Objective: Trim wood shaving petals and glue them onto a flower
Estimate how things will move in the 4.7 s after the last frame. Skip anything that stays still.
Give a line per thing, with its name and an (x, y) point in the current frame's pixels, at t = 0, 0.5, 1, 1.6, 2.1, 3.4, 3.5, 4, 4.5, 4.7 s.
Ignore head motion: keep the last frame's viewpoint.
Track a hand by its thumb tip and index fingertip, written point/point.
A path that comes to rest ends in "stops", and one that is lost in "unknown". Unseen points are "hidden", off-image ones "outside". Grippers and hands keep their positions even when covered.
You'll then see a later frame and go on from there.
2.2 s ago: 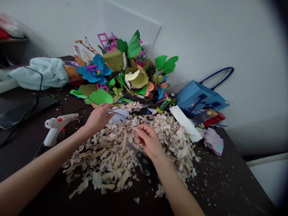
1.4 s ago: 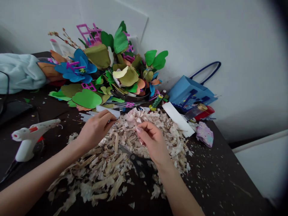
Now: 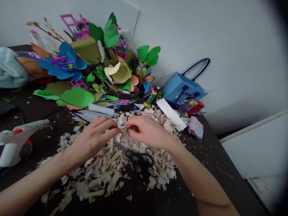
wood shaving flower on a thin stem: (124, 124) (123, 125) (123, 125) (122, 123) (122, 123) (120, 103) (119, 102) (116, 103) (113, 102) (112, 102)
left hand: (112, 131)/(120, 134) (112, 131)/(120, 134) (114, 131)/(120, 134) (114, 131)/(120, 134) (115, 132)/(120, 134) (103, 113)/(102, 114) (102, 112)/(101, 114) (101, 111)/(99, 112) stops
right hand: (132, 131)/(133, 136) (131, 132)/(133, 137) (130, 133)/(131, 137) (128, 130)/(129, 134) (130, 132)/(128, 136) (144, 131)/(143, 136) (144, 133)/(144, 138) (145, 139)/(145, 144) (144, 141)/(144, 147) (144, 143)/(144, 149)

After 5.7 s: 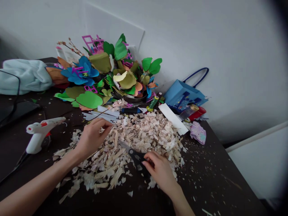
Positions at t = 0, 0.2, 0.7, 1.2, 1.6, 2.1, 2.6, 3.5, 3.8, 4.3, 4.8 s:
black-handled scissors: (136, 156) (136, 156) (136, 156) (136, 156) (138, 156) (153, 149) (160, 143) (168, 142) (170, 141) stops
left hand: (111, 127)/(111, 129) (112, 131)/(112, 133) (117, 141)/(118, 141) (111, 132)/(110, 135) (110, 132)/(109, 134) (119, 148)/(124, 142) (114, 136)/(117, 135) (123, 133)/(123, 135) (131, 136)/(131, 135) (122, 126)/(121, 124) (128, 128)/(130, 128)
right hand: (146, 161)/(144, 163) (146, 161)/(148, 167) (145, 157)/(147, 163) (143, 168)/(145, 162) (145, 165)/(146, 164) (157, 157)/(149, 161) (160, 158)/(155, 154) (169, 154)/(162, 153) (172, 153)/(164, 153) (170, 150)/(163, 151) (171, 150)/(163, 150)

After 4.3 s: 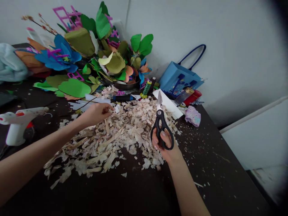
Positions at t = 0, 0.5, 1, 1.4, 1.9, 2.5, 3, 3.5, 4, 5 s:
black-handled scissors: (160, 121) (161, 121) (161, 120) (162, 121) (162, 120) (159, 121) (148, 127) (145, 129) (141, 130) (137, 133)
small wood shaving petal: hidden hidden hidden hidden hidden hidden (129, 137) (130, 145) (127, 148) (124, 147)
left hand: (112, 113)/(112, 112) (120, 115)/(122, 116) (119, 113)/(119, 115) (127, 108)/(128, 108) (128, 107)/(128, 109) (128, 112)/(128, 110) (122, 136)/(127, 142) (121, 140)/(128, 144) (126, 148)/(124, 152) (124, 145)/(121, 150)
right hand: (160, 131)/(154, 133) (161, 130)/(155, 132) (162, 130)/(155, 132) (161, 130)/(155, 131) (162, 129)/(156, 131) (157, 132)/(152, 132) (140, 141)/(141, 140) (133, 146)/(137, 141) (128, 147)/(133, 143) (124, 151)/(130, 144)

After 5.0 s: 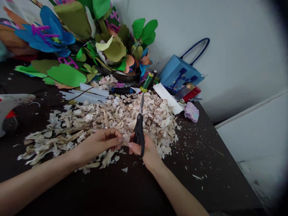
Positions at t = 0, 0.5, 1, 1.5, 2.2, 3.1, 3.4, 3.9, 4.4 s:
black-handled scissors: (140, 126) (140, 126) (135, 133) (132, 136) (130, 145) stops
small wood shaving petal: (126, 140) (125, 140) (116, 126) (111, 117) (109, 119) (113, 118) (112, 120) stops
left hand: (125, 138)/(121, 144) (128, 144)/(122, 145) (119, 126)/(115, 131) (113, 116)/(108, 121) (109, 119)/(105, 122) (114, 118)/(111, 122) (114, 120)/(110, 124) stops
right hand: (126, 144)/(132, 138) (126, 145)/(132, 139) (136, 151)/(128, 147) (133, 149)/(128, 152) (128, 158)/(130, 161) (127, 157)/(129, 161) (125, 157)/(128, 162) (126, 157)/(128, 163) (127, 155)/(129, 162)

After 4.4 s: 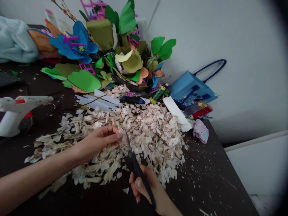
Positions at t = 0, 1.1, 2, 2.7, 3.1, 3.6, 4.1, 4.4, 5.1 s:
black-handled scissors: (135, 163) (142, 157) (151, 154) (151, 153) (147, 156) (134, 163) stops
small wood shaving petal: (122, 134) (125, 147) (132, 173) (134, 173) (130, 153) (121, 130) (121, 133) stops
left hand: (122, 134)/(118, 137) (127, 144)/(122, 150) (136, 170)/(129, 180) (136, 176)/(130, 178) (133, 155)/(127, 158) (120, 130)/(117, 134) (121, 131)/(118, 135) (121, 132)/(119, 135) (122, 133)/(119, 137)
right hand: (134, 179)/(132, 183) (143, 170)/(135, 173) (134, 177)/(136, 166) (134, 177)/(136, 166) (142, 172)/(137, 172) (131, 183)/(131, 185) (129, 183)/(131, 186) (128, 184)/(131, 186) (129, 181)/(131, 186)

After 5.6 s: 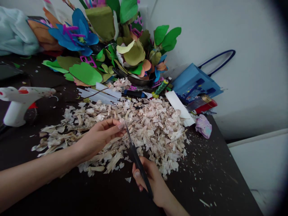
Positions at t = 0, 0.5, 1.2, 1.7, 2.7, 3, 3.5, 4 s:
black-handled scissors: (135, 155) (135, 155) (136, 155) (135, 156) (135, 156) (135, 156) (135, 157) (148, 147)
small wood shaving petal: (123, 125) (122, 123) (122, 123) (122, 123) (121, 124) (121, 124) (120, 125) (124, 132)
left hand: (124, 125)/(121, 128) (124, 123)/(120, 127) (124, 123)/(120, 127) (126, 124)/(121, 128) (125, 125)/(121, 128) (124, 126)/(120, 128) (122, 127)/(119, 129) (126, 134)/(122, 136)
right hand: (132, 170)/(135, 176) (132, 169)/(136, 175) (130, 170)/(137, 176) (132, 172)/(135, 177) (133, 171)/(136, 176) (133, 171)/(137, 176) (132, 176)/(138, 177) (139, 163)/(141, 163)

